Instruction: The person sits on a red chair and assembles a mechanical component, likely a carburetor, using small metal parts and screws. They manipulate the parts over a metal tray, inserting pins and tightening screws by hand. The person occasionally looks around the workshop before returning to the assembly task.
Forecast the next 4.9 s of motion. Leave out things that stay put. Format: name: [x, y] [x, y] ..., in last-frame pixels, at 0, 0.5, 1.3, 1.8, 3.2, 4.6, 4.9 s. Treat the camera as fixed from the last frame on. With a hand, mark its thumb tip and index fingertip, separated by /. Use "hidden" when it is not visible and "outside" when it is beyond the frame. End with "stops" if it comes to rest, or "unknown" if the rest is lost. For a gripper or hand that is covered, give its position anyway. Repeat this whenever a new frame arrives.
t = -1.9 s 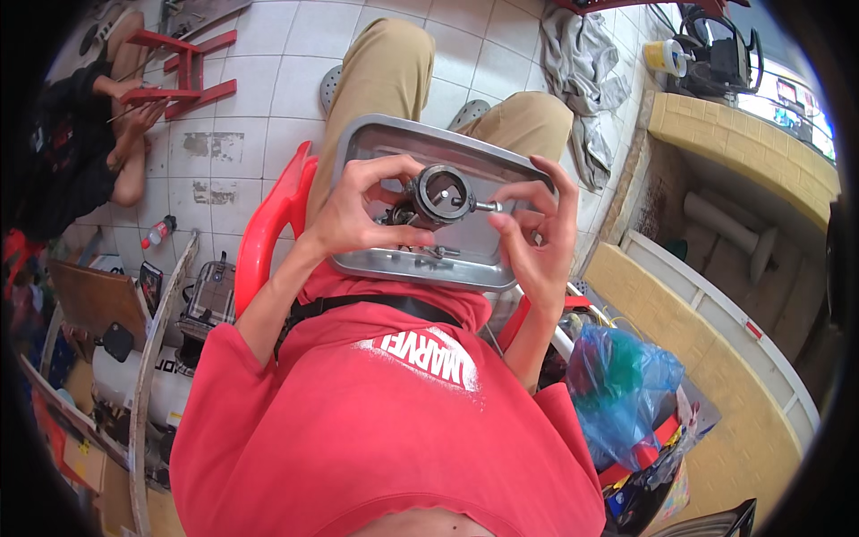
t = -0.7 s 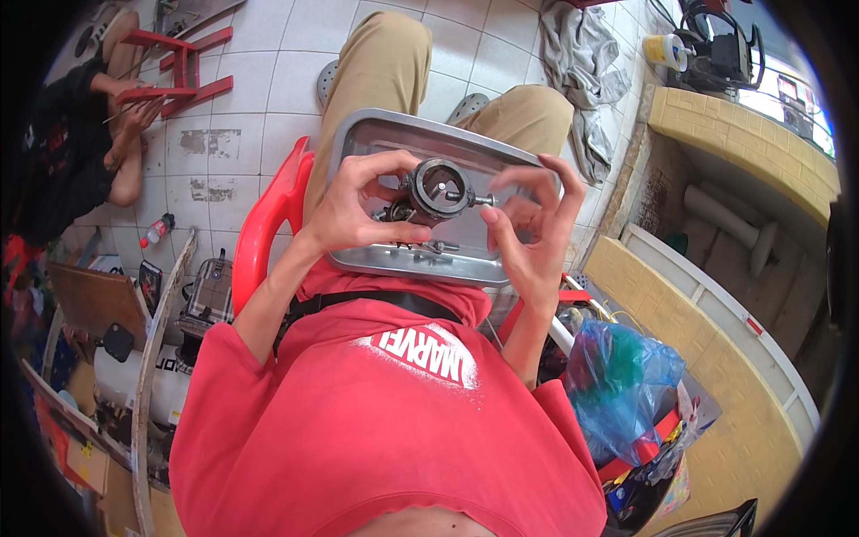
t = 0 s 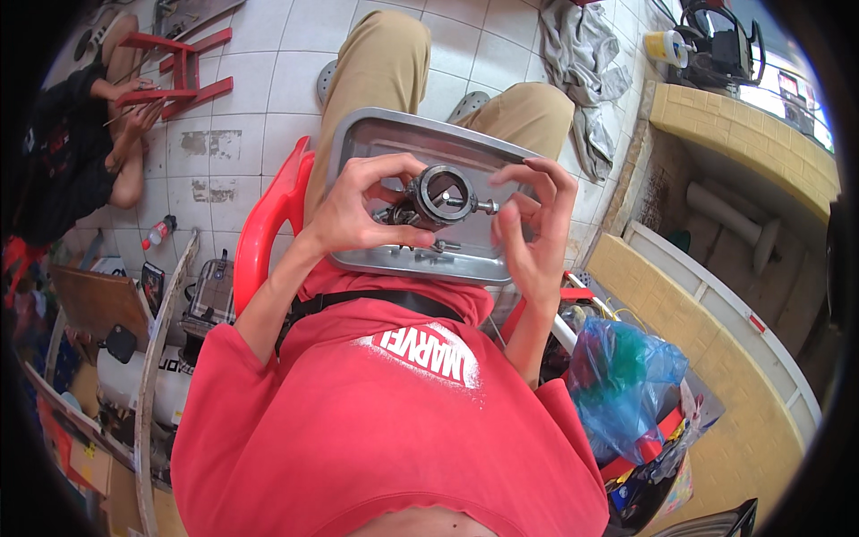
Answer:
dark cylindrical metal housing: [436, 197] [437, 195] [422, 181] [403, 168] [368, 143] [407, 200] [410, 200]
silver hex bolt: [483, 207] [481, 203] [472, 179] [434, 129] [309, 124] [355, 196] [358, 195]
silver hex bolt: [429, 256] [429, 256] [429, 256] hidden hidden [477, 213] [480, 212]
left hand: [428, 241]/[434, 187] [428, 240]/[433, 183] [420, 221]/[420, 158] [423, 214]/[403, 146] [381, 187]/[382, 120] [417, 242]/[406, 181] [418, 243]/[407, 181]
right hand: [491, 199]/[524, 164] [483, 209]/[516, 170] [457, 214]/[489, 157] [412, 221]/[420, 180] [393, 235]/[399, 219] [475, 221]/[501, 213] [486, 216]/[503, 220]

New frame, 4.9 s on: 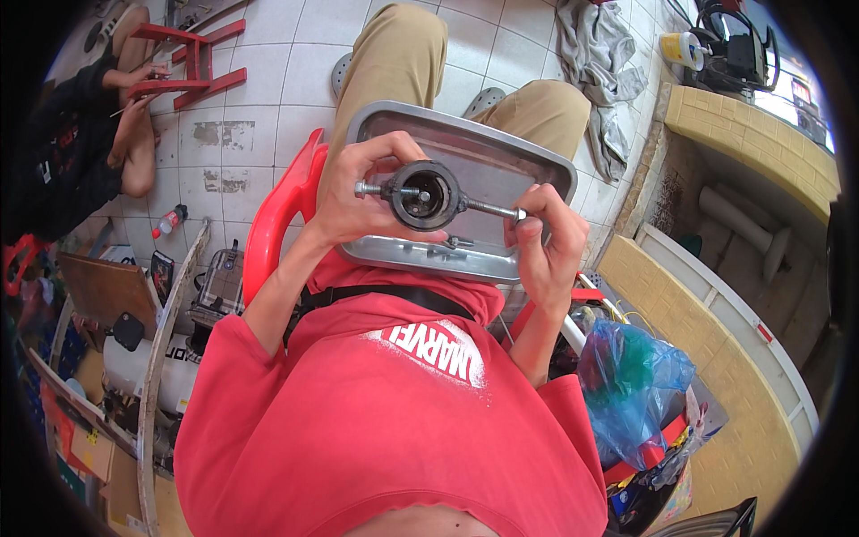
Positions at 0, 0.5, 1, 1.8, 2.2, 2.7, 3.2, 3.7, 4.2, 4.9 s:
silver hex bolt: [372, 189] [370, 191] [376, 192] [381, 190] [388, 196] [386, 192] [385, 182] [386, 187] stops
left hand: [431, 239]/[422, 177] [432, 241]/[423, 178] [434, 240]/[428, 178] [437, 240]/[430, 182] [440, 240]/[434, 186] [441, 235]/[432, 181] stops
right hand: [501, 215]/[518, 219] [504, 206]/[516, 219] [494, 218]/[498, 203] [480, 219]/[554, 164] [487, 214]/[549, 157] [492, 214]/[553, 151] [522, 191]/[560, 144] [515, 207]/[572, 162] [513, 217]/[554, 167] [499, 218]/[566, 164]

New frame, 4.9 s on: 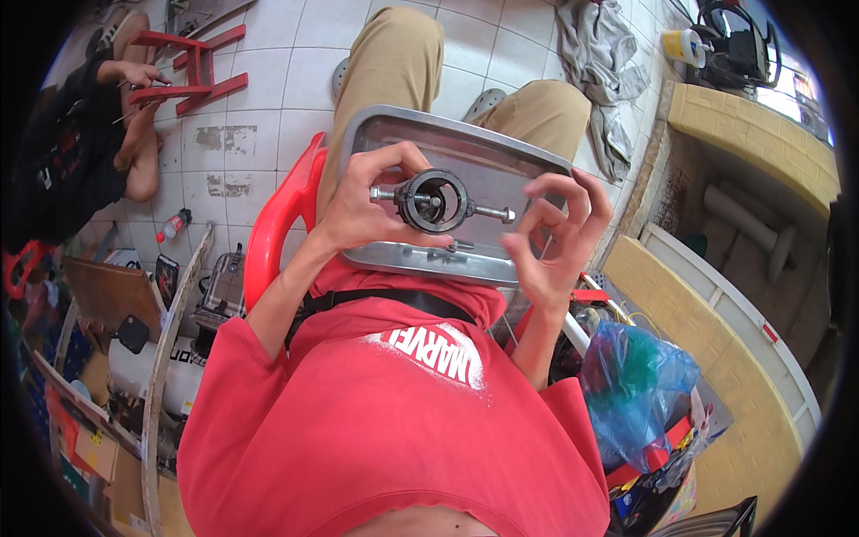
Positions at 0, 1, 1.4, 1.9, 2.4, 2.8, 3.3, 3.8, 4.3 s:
right hand: [496, 221]/[563, 165] [490, 221]/[554, 170] [497, 215]/[537, 170] [495, 209]/[522, 172] [484, 218]/[519, 176] [492, 213]/[533, 169] [484, 213]/[527, 166] [480, 216]/[513, 161] [475, 225]/[512, 169]

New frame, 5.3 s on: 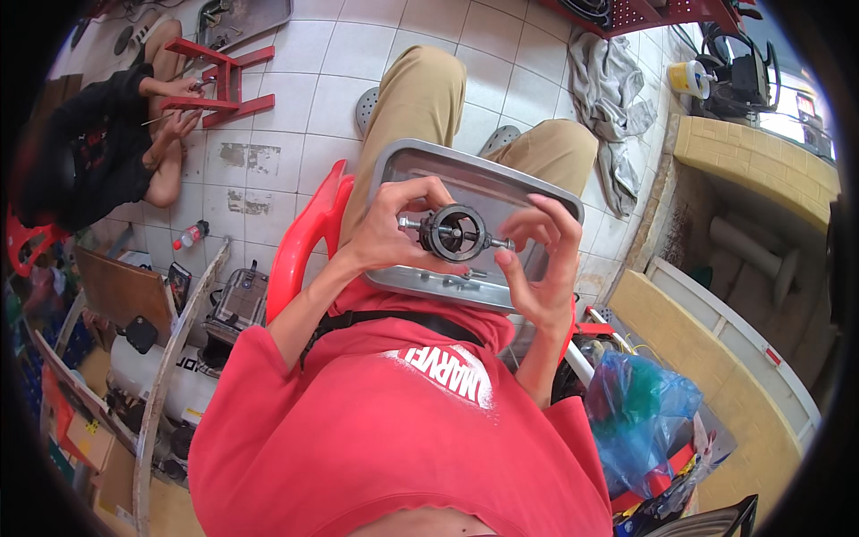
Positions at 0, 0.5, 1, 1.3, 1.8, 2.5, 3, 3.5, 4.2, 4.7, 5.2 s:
dark cylindrical metal housing: [454, 232] [456, 242] [458, 248] [457, 243] [460, 245] [452, 242] [424, 201] [436, 215] [442, 219] [440, 203] [444, 231]
silver hex bolt: [411, 224] [412, 233] [415, 239] [413, 235] [417, 236] [409, 232] [377, 171] [394, 186] [411, 200] [401, 213] [403, 252]
silver hex bolt: [501, 243] [500, 254] [500, 260] [500, 255] [502, 259] [497, 254] [465, 164] [482, 191] [485, 195] [477, 182] [486, 213]
silver hex bolt: [474, 274] hidden hidden hidden hidden hidden hidden hidden [474, 219] [465, 230] [457, 277]
left hand: [458, 266]/[450, 219] [456, 272]/[455, 222] [453, 271]/[456, 222] [453, 269]/[459, 220] [457, 271]/[461, 224] [457, 272]/[457, 223] [445, 226]/[443, 186] [457, 245]/[449, 194] [467, 243]/[453, 192] [461, 238]/[431, 194] [465, 248]/[436, 208]
right hand: [492, 243]/[531, 194] [489, 257]/[531, 205] [495, 256]/[542, 208] [491, 258]/[531, 218] [494, 258]/[526, 215] [547, 238]/[533, 212] [449, 275]/[460, 258] [464, 267]/[473, 256] [478, 229]/[496, 212] [465, 245]/[481, 231] [445, 292]/[467, 281]

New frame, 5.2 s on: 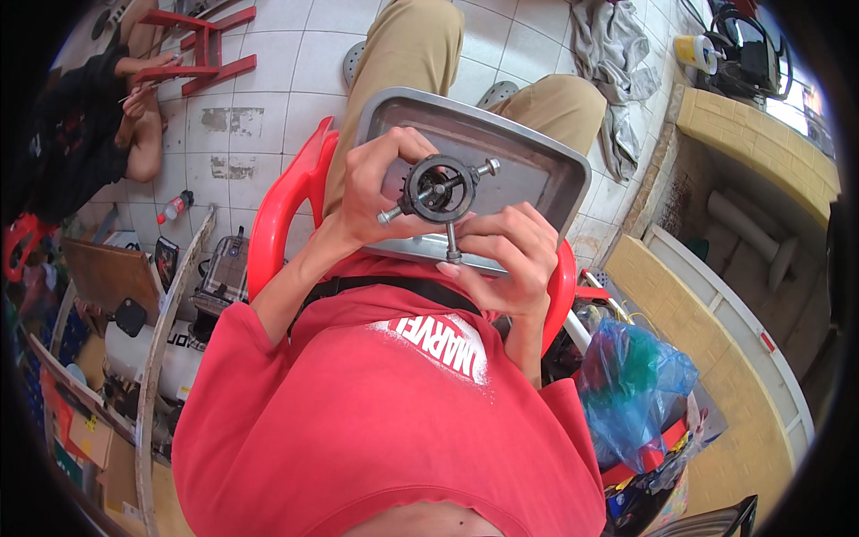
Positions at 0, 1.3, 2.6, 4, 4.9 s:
dark cylindrical metal housing: [438, 189] [440, 198] [374, 171] [462, 202] [486, 198]
silver hex bolt: [391, 213] [391, 221] [331, 210] [416, 226] [435, 202]
silver hex bolt: [486, 169] [490, 178] [417, 131] [508, 183] [532, 196]
silver hex bolt: [452, 242] [452, 235] [396, 214] [474, 241] [484, 238]
small metal nut: hidden hidden [482, 199] [530, 213] [511, 255]
left hand: [461, 209]/[429, 164] [459, 211]/[432, 166] [438, 185]/[392, 148] [476, 218]/[463, 162] [477, 275]/[505, 168]
right hand: [439, 259]/[464, 247] [433, 229]/[437, 218] [488, 208]/[492, 197] [520, 215]/[530, 204] [496, 257]/[505, 236]

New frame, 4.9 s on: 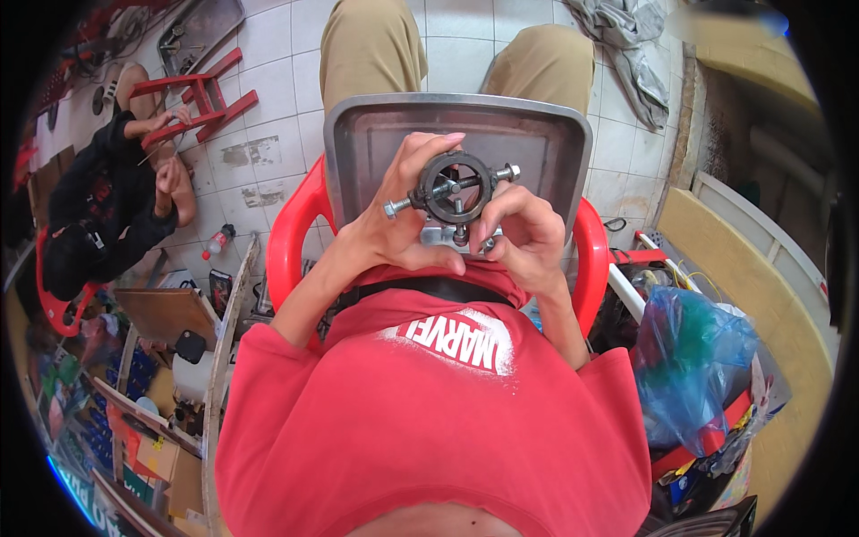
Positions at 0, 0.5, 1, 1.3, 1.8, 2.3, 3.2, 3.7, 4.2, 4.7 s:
dark cylindrical metal housing: [454, 188] [446, 190] [433, 208] [432, 205] [440, 209] [445, 213] [446, 202] [448, 204] [461, 214] [465, 216]
silver hex bolt: [399, 205] [409, 235] [382, 231] [380, 225] [401, 232] [401, 232] [399, 234] [403, 238] [423, 252] [429, 254]
silver hex bolt: [506, 173] [483, 145] [487, 184] [486, 184] hidden hidden [490, 174] [493, 172] [503, 179] [499, 183]
silver hex bolt: [460, 231] [472, 222] [455, 242] [449, 240] [462, 253] [452, 255] [464, 238] [472, 245] [512, 244] [511, 246]
small metal nut: [487, 246] [478, 223] [463, 241] [464, 235] [451, 228] [437, 220] [460, 219] stops
left hand: [469, 270]/[459, 152] [469, 242]/[440, 142] [466, 252]/[448, 163] [462, 252]/[447, 160] [469, 251]/[466, 179] [475, 258]/[466, 175] [473, 254]/[453, 167] [469, 249]/[453, 171] [479, 248]/[464, 174] [488, 251]/[462, 178]
right hand: [471, 251]/[477, 226] [474, 222]/[481, 203] [465, 235]/[472, 222] [460, 245]/[472, 228] [441, 234]/[438, 215] [445, 216]/[440, 198] [458, 224]/[485, 162] [456, 223]/[473, 177] [477, 226]/[490, 182] [483, 232]/[480, 172]

